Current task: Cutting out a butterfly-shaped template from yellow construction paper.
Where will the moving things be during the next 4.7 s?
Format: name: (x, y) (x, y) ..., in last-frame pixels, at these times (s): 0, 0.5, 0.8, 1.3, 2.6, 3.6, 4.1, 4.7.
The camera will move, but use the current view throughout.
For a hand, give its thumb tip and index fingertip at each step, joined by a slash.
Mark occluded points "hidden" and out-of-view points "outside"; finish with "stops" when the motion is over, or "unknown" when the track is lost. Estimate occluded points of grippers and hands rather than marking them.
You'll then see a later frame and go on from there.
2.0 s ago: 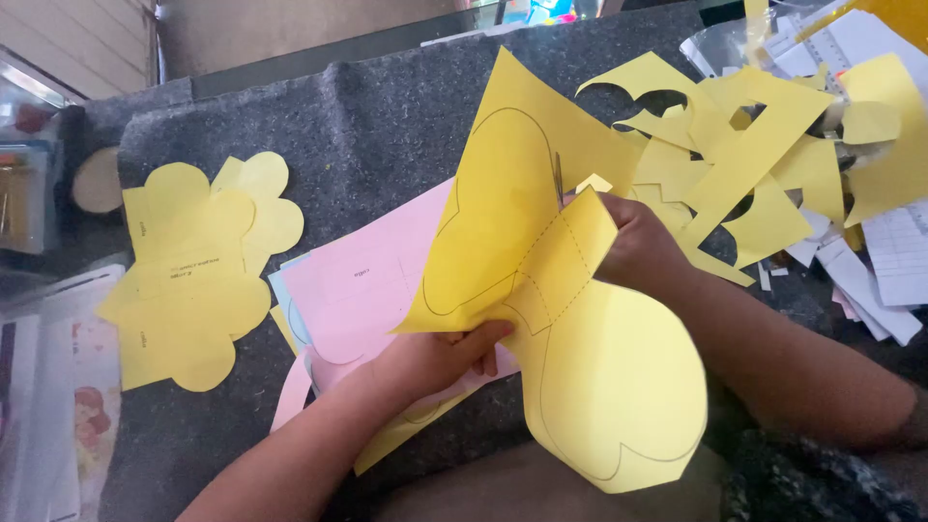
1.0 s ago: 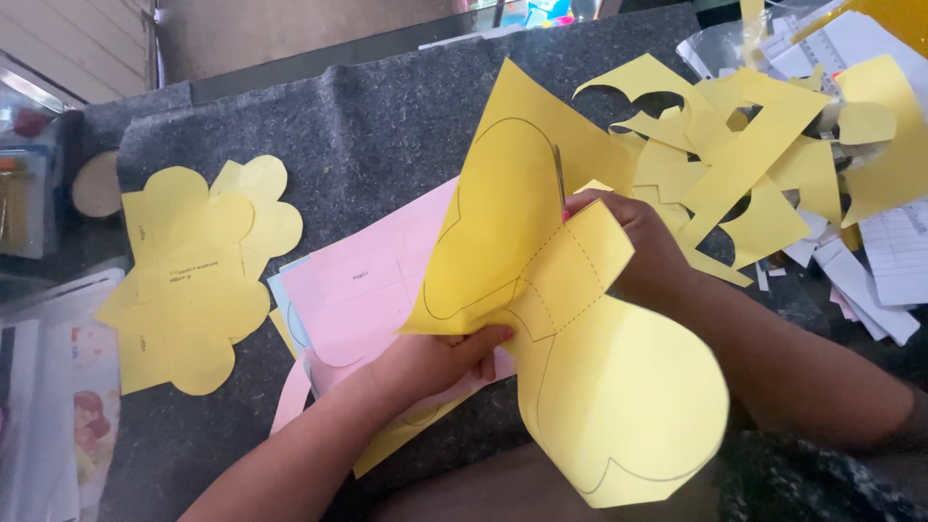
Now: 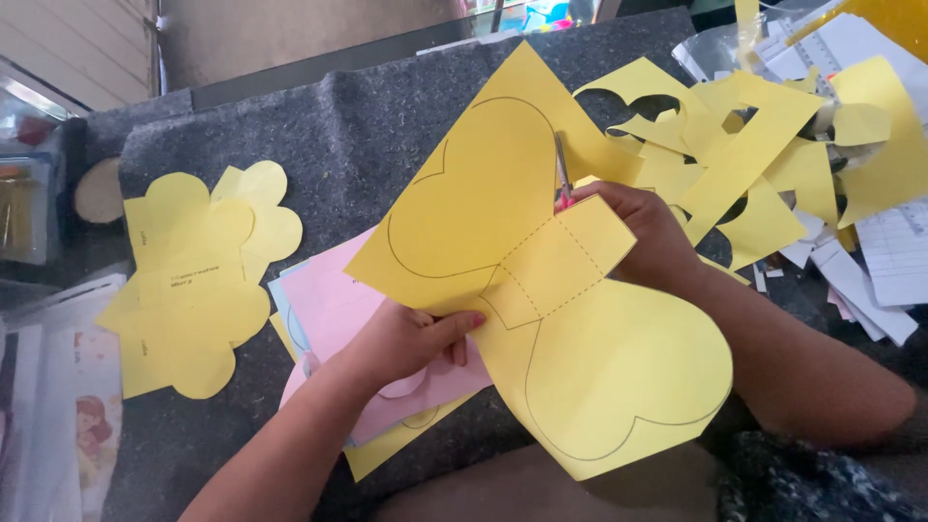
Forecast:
yellow paper butterfly template: (551, 271) (548, 276) (546, 274) (540, 269) (514, 276) (495, 270) (490, 268) (481, 256)
pink-handled scissors: (566, 191) (568, 192) (568, 191) (573, 190) (585, 194) stops
left hand: (477, 321)/(464, 356) (474, 320)/(453, 361) (473, 320)/(454, 354) (458, 313)/(453, 335) (450, 302)/(452, 287) (433, 285)/(434, 286) (422, 275)/(420, 285) (405, 249)/(407, 259)
right hand: (568, 245)/(561, 219) (571, 224)/(561, 202) (577, 216)/(567, 200) (568, 220)/(563, 200) (576, 233)/(572, 191) (576, 231)/(581, 201) stops

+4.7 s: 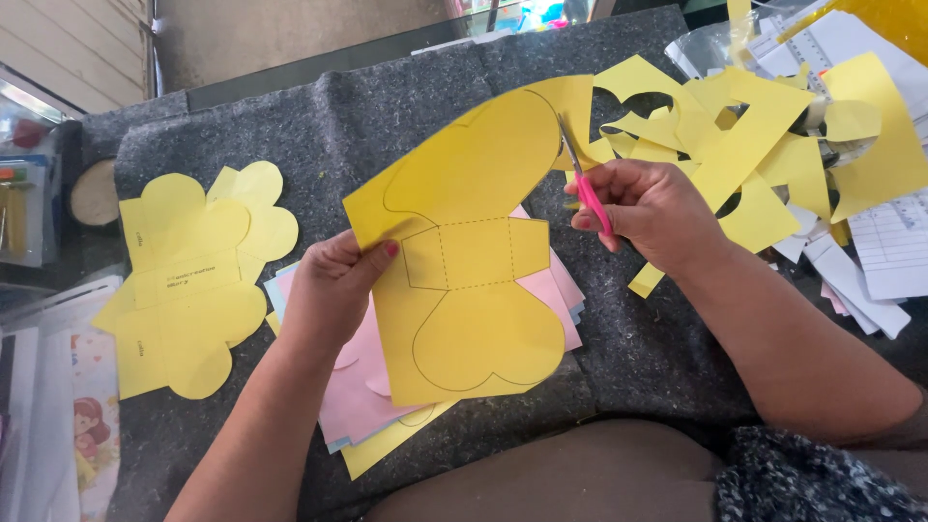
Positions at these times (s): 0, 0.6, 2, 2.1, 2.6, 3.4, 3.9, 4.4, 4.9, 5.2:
yellow paper butterfly template: (476, 252) (476, 267) (449, 277) (447, 279) (450, 287) (450, 289) (445, 293) (447, 299) (445, 305) (445, 310)
pink-handled scissors: (584, 184) (588, 182) (586, 194) (587, 195) (592, 204) (594, 206) (596, 212) stops
left hand: (399, 246)/(401, 256) (407, 261)/(414, 263) (375, 267)/(382, 265) (376, 266)/(382, 265) (381, 277)/(390, 275) (384, 277)/(393, 278) (378, 282)/(389, 282) (377, 286)/(388, 289) (368, 295)/(390, 266) (370, 294)/(390, 268)
right hand: (576, 226)/(583, 191) (579, 222)/(580, 183) (585, 234)/(582, 195) (587, 235)/(584, 195) (588, 253)/(581, 209) (597, 253)/(590, 210) (603, 256)/(594, 213) (602, 260)/(593, 215) (625, 244)/(588, 215) (618, 243)/(589, 212)

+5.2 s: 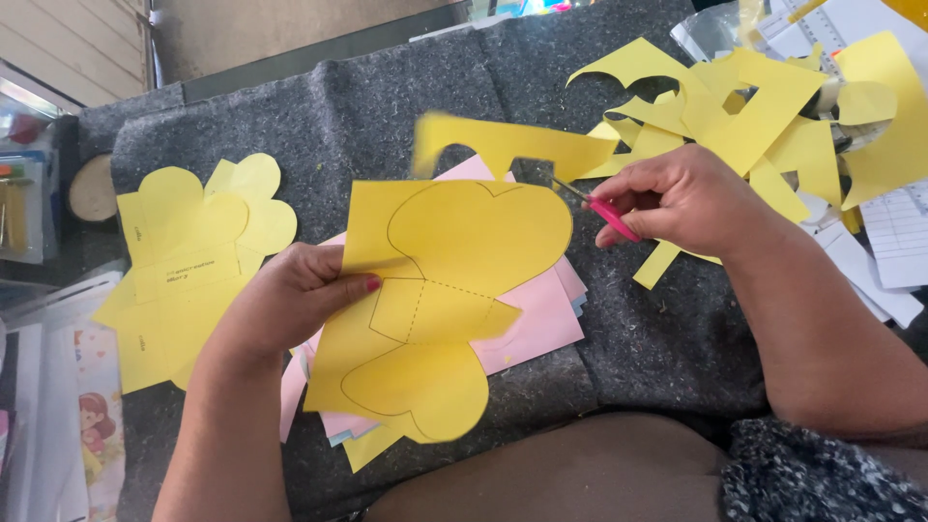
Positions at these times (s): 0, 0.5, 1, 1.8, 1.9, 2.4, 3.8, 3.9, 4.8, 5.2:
yellow paper butterfly template: (447, 304) (453, 301) (435, 277) (354, 273) (350, 256) (317, 266) (312, 271) (297, 259) (305, 256) (309, 259)
pink-handled scissors: (599, 207) (607, 197) (591, 164) (515, 213) (518, 214) (503, 256) stops
left hand: (371, 288)/(391, 262) (392, 296)/(389, 291) (347, 241)/(374, 223) (480, 283)/(479, 244) (452, 262)/(461, 230) (419, 243)/(435, 222) (418, 242)/(434, 239) (416, 241)/(434, 241) (409, 245)/(431, 236) (413, 245)/(428, 228)
right hand: (623, 236)/(594, 204) (592, 231)/(580, 160) (567, 184)/(591, 118) (501, 251)/(522, 171) (504, 251)/(521, 174) (489, 295)/(488, 259) (486, 300)/(483, 262) stops

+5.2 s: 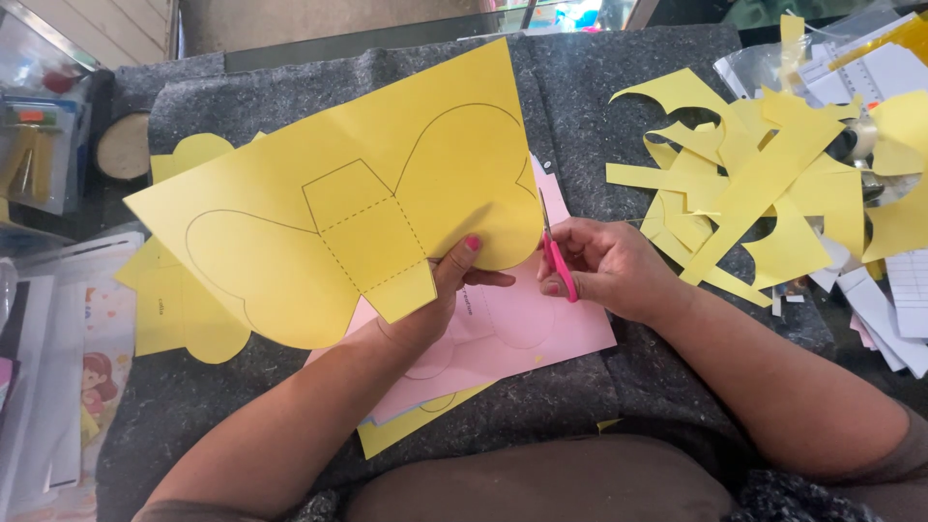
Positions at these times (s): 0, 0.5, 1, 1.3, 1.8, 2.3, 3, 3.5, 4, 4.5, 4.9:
yellow paper butterfly template: (370, 232) (365, 227) (362, 221) (359, 218) (364, 205) (370, 203) (371, 201) (369, 198) (374, 202) (396, 192) (410, 187)
pink-handled scissors: (554, 251) (554, 248) (556, 250) (556, 251) (565, 254) (566, 256) (572, 253) stops
left hand: (473, 229)/(485, 215) (469, 229)/(481, 212) (464, 227)/(480, 214) (462, 226)/(477, 209) (464, 226)/(476, 206) (473, 228)/(481, 215) (476, 225)/(483, 218) (480, 232)/(478, 224) (472, 236)/(467, 220) (482, 246)/(470, 213) (472, 236)/(459, 210)
right hand: (542, 292)/(537, 256) (546, 290)/(541, 254) (548, 290)/(542, 258) (549, 291)/(543, 259) (561, 292)/(558, 261) (566, 295)/(560, 262) (570, 294)/(564, 260) (571, 292)/(566, 262) (573, 293)/(567, 261) (577, 288)/(573, 258) (570, 300)/(559, 256)

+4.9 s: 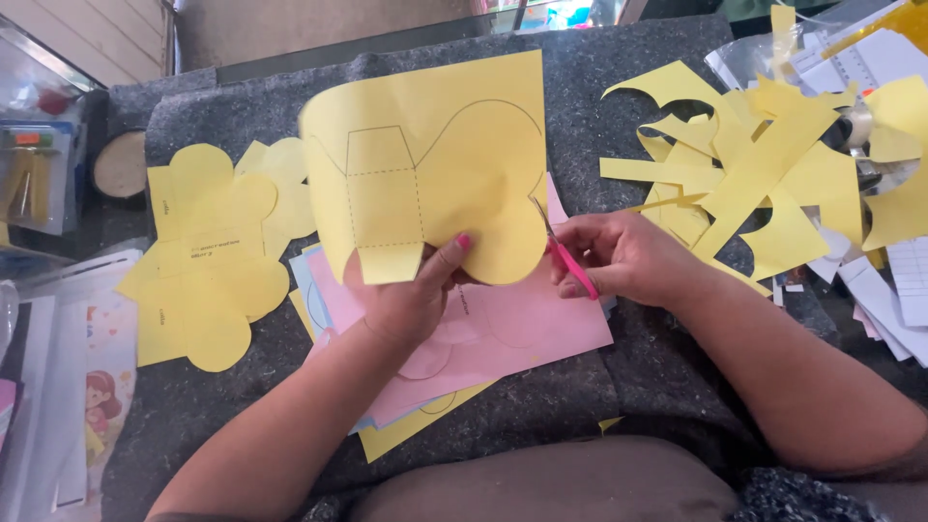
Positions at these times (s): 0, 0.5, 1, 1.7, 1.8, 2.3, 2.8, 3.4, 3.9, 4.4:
yellow paper butterfly template: (394, 191) (413, 230) (478, 186) (483, 294) (483, 294) (480, 295) (482, 295) (482, 296) (479, 299) (475, 303)
pink-handled scissors: (561, 252) (574, 257) (614, 262) (610, 279) (606, 273) (598, 270) (603, 273) (616, 282) (617, 278) (601, 257)
left hand: (458, 238)/(445, 212) (510, 256)/(520, 275) (503, 328)/(510, 302) (472, 239)/(445, 247) (473, 236)/(454, 239) (475, 235)/(460, 232) (473, 235)/(460, 229) (472, 239)/(451, 229) (467, 242)/(446, 221) (469, 243)/(447, 220)
right hand: (559, 299)/(546, 256) (559, 292)/(551, 253) (612, 308)/(576, 252) (607, 315)/(578, 276) (604, 309)/(574, 261) (583, 308)/(571, 256) (586, 303)/(570, 256) (599, 302)/(578, 259) (598, 297)/(585, 261) (602, 289)/(589, 253)

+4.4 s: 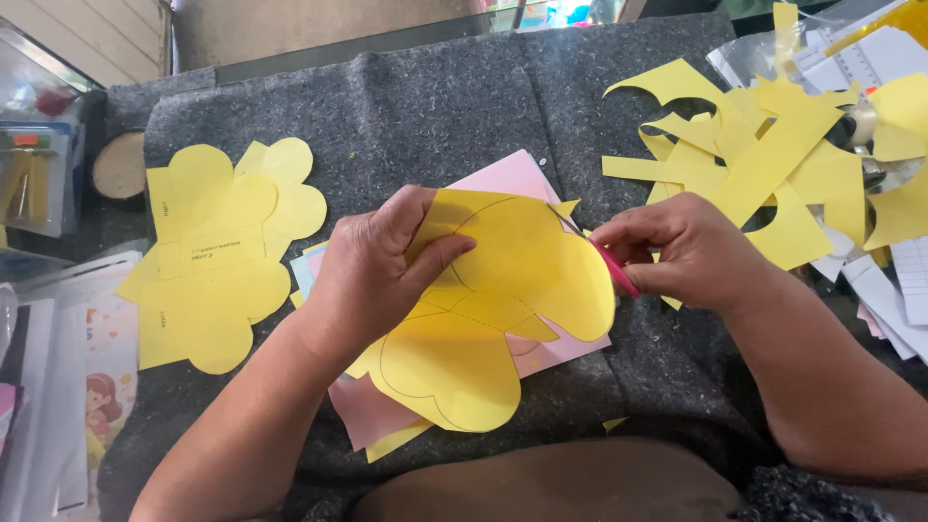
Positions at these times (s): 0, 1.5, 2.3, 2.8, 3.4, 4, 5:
yellow paper butterfly template: (476, 304) (484, 314) (495, 303) (502, 263) (475, 145) (465, 199) (415, 200)
pink-handled scissors: (603, 257) (625, 246) (620, 255) (685, 188) (735, 163) (639, 175) (573, 239)
left hand: (469, 244)/(447, 221) (480, 266)/(457, 239) (505, 269)/(510, 215) (573, 424)/(595, 370) (475, 269)/(505, 204) (480, 241)/(493, 220) (468, 236)/(488, 228)
right hand: (604, 290)/(591, 252) (628, 284)/(617, 243) (609, 288)/(613, 213) (647, 207)/(700, 129) (674, 217)/(730, 148) (602, 214)/(629, 150) (556, 274)/(558, 245)

